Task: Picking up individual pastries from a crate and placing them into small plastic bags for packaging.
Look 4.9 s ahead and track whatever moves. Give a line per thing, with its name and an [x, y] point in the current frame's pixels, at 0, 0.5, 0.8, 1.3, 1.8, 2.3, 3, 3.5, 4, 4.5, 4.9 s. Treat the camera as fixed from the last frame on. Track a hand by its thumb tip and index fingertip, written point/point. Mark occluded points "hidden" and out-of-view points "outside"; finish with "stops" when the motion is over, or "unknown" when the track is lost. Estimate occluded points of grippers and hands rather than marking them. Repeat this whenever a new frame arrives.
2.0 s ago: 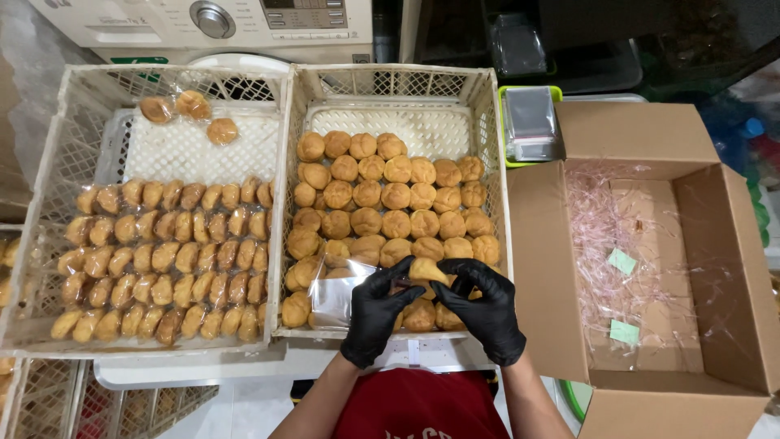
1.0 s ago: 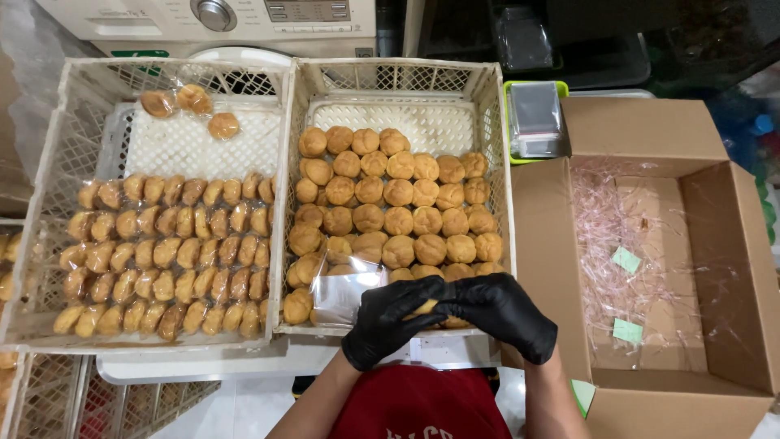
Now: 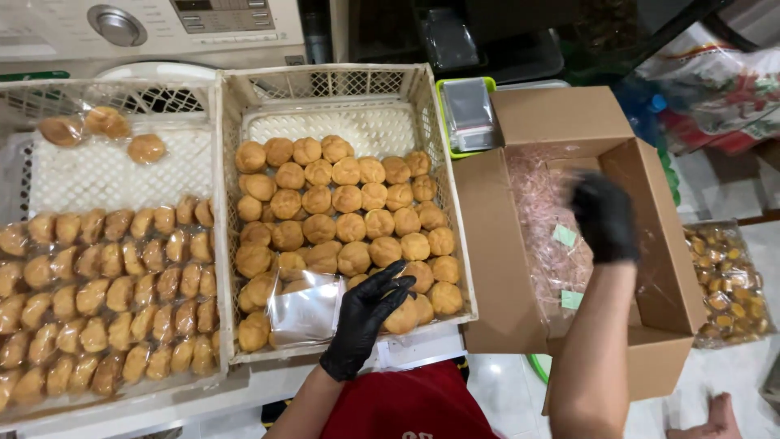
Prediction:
round golden pastry: [400, 315] [387, 303] [385, 303] [394, 294] [393, 296] [338, 286] [186, 166] stops
small clear plastic bag: [401, 311] [388, 300] [386, 300] [395, 290] [393, 292] [334, 282] [186, 166] stops
round golden pastry: [338, 149] [338, 149] [338, 149] [338, 149] [338, 149] [338, 149] [338, 149] [334, 146] [383, 198] [436, 255] [418, 259]
small clear plastic bag: hidden hidden hidden hidden hidden hidden [320, 307] [318, 311] [327, 303] [339, 289] [353, 284]
left hand: [402, 296]/[402, 266] [387, 278]/[387, 252] [384, 280]/[385, 253] [386, 283]/[381, 242] [378, 274]/[380, 260] [283, 258]/[294, 238] [310, 291]/[312, 264] [306, 301]/[307, 290] [323, 290]/[327, 265] [351, 278]/[348, 259] [363, 277]/[352, 261]
right hand: [590, 211]/[587, 213] [630, 216]/[635, 219] [626, 215]/[632, 200] [498, 270]/[488, 268] [405, 289]/[405, 260] [407, 312]/[393, 323] [378, 219]/[379, 214] [323, 155]/[336, 137] [380, 218]/[382, 179] [429, 271]/[441, 233] [411, 273]/[434, 237]

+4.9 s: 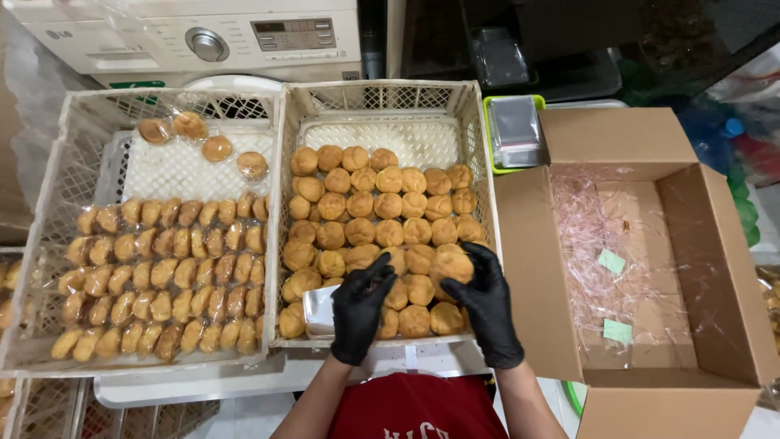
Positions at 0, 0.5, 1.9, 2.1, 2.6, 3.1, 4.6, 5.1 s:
round golden pastry: [452, 266] [435, 266] [430, 309] [445, 325] [453, 326] [447, 311] [453, 315] [445, 312]
small clear plastic bag: [388, 283] [410, 279] [435, 313] [445, 321] [455, 321] [449, 305] [455, 311] [447, 309]
left hand: [398, 277]/[389, 261] [407, 285]/[410, 266] [445, 303]/[444, 275] [460, 313]/[460, 285] [459, 310]/[462, 282] [450, 290]/[455, 269] [449, 288]/[463, 275] [444, 293]/[453, 281]
right hand: [445, 279]/[470, 245] [438, 270]/[450, 260] [448, 301]/[446, 288] [455, 298]/[465, 281] [550, 307]/[558, 300] [658, 297]/[667, 281] [627, 334]/[605, 331] [466, 314]/[478, 285]

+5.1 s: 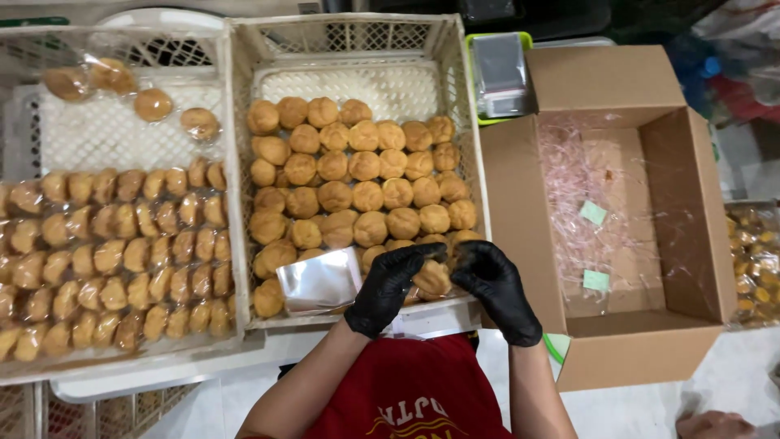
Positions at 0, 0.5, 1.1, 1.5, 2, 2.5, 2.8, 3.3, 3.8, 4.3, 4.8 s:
round golden pastry: [431, 277] [415, 318] [95, 110] stops
small clear plastic bag: [433, 273] [416, 318] [95, 110] stops
round golden pastry: [417, 135] [417, 135] [417, 135] [416, 132] [412, 141] [356, 264] [357, 263] [398, 261] [386, 261] [385, 284] [388, 286]
small clear plastic bag: hidden hidden [333, 279] [334, 275] [330, 276] [327, 273] [314, 267] [368, 264] [381, 270] [387, 286] [391, 285]
left hand: [430, 258]/[439, 245] [388, 296]/[400, 270] [327, 273]/[319, 241] [318, 270]/[313, 250] [321, 259]/[319, 247] [319, 257]/[317, 246] [291, 248]/[291, 236] [389, 265]/[386, 250] [398, 278]/[384, 247] [405, 291]/[402, 264] [414, 274]/[409, 248]
right hand: [452, 276]/[463, 245] [449, 285]/[437, 280] [431, 246]/[426, 240] [408, 140]/[417, 111] [404, 148]/[418, 122] [360, 277]/[361, 237] [360, 273]/[362, 238] [407, 249]/[417, 237] [416, 270]/[416, 251] [417, 282]/[410, 270] [415, 262]/[423, 243]

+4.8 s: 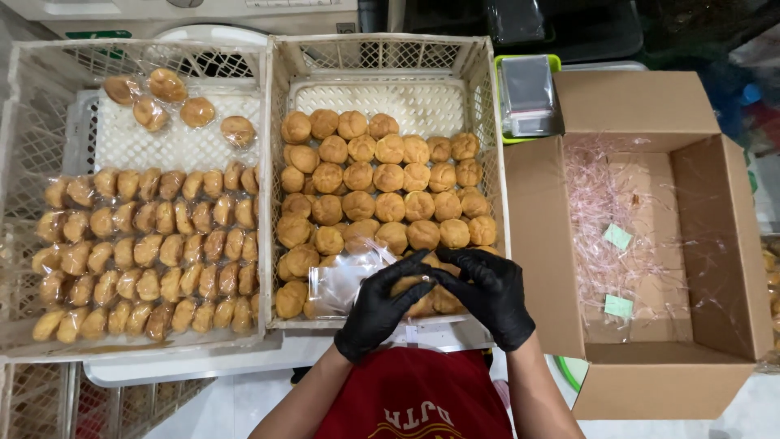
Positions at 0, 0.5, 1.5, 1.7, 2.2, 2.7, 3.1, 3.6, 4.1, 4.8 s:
round golden pastry: [411, 293] [437, 309] [406, 293] [399, 301] [363, 353] [73, 116] stops
small clear plastic bag: [413, 291] [439, 302] [407, 288] [400, 297] [367, 352] [73, 116] stops
round golden pastry: [414, 150] [414, 150] [414, 150] [414, 150] [414, 150] [414, 150] [414, 150] [422, 146] [382, 258] [403, 249]
small clear plastic bag: hidden hidden hidden hidden hidden [367, 277] [364, 281] [367, 276] [362, 277] [335, 258]
left hand: [433, 285]/[430, 258] [437, 296]/[442, 270] [410, 276]/[416, 242] [409, 269]/[418, 251] [392, 331]/[384, 302] [359, 255]/[338, 233] [349, 259]/[341, 240] [358, 259]/[354, 249] [354, 264]/[352, 246] [318, 261]/[313, 241]
right hand: [435, 273]/[444, 254] [489, 255]/[499, 243] [525, 285]/[510, 262] [430, 294]/[441, 274] [429, 290]/[420, 284] [433, 253]/[429, 247] [412, 155]/[421, 129] [415, 158]/[427, 135] [381, 265]/[380, 233] [400, 260]/[404, 234]

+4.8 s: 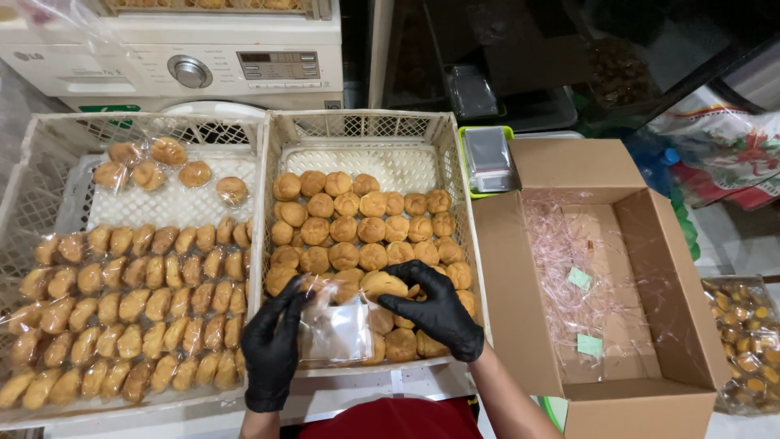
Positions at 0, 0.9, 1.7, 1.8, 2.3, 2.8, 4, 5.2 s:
round golden pastry: [384, 287] [374, 303] [376, 299] [374, 298] [377, 315] hidden [406, 343] [388, 333]
small clear plastic bag: [322, 299] [356, 322] [357, 323] [357, 322] [366, 322] [383, 334] [406, 340] [388, 327]
left hand: [305, 303]/[301, 284] [361, 320]/[354, 291] [373, 322]/[359, 290] [369, 318]/[359, 293] [383, 333]/[369, 302] [391, 337]/[383, 310] [405, 333]/[406, 309] [377, 310]/[379, 296]
right hand: [382, 299]/[385, 275] [378, 315]/[371, 282] [379, 314]/[377, 285] [378, 312]/[377, 287] [394, 329]/[386, 311] [388, 336]/[388, 328] [517, 291]/[516, 286] [410, 328]/[415, 300]

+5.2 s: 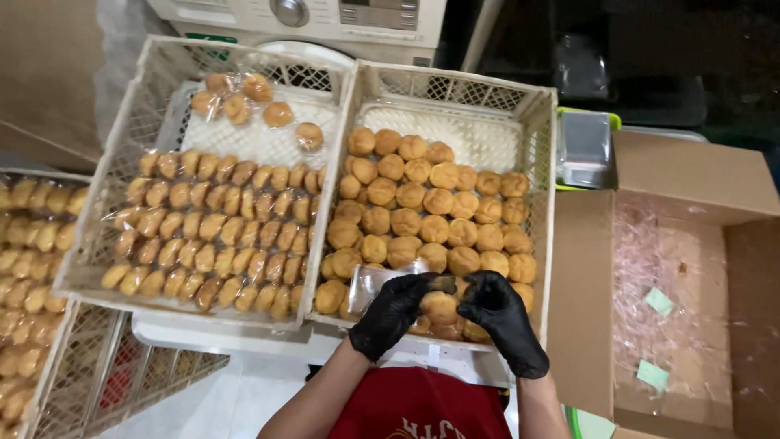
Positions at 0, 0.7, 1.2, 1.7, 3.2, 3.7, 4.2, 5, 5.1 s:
round golden pastry: [440, 306] [413, 312] [313, 98] stops
small clear plastic bag: [441, 300] [413, 304] [313, 98] stops
round golden pastry: [514, 184] [514, 184] [514, 184] [514, 183] [487, 284] [461, 293] [462, 290] [451, 315] [452, 315]
small clear plastic bag: hidden hidden [400, 291] [403, 293] [448, 290] [432, 304] [436, 305] [444, 337] [446, 337]
left hand: [431, 281]/[435, 267] [353, 230]/[354, 218] [383, 248]/[377, 237] [393, 266]/[392, 258] [438, 298]/[445, 281] [441, 311]/[437, 277] [442, 304]/[445, 276] [445, 331]/[438, 289] [446, 334]/[441, 295]
right hand: [459, 306]/[470, 280] [443, 307]/[439, 300] [452, 310]/[445, 310] [489, 207]/[497, 194] [474, 284]/[499, 275] [464, 306]/[467, 276] [471, 296]/[476, 276] [472, 324]/[471, 306] [473, 322]/[472, 302]

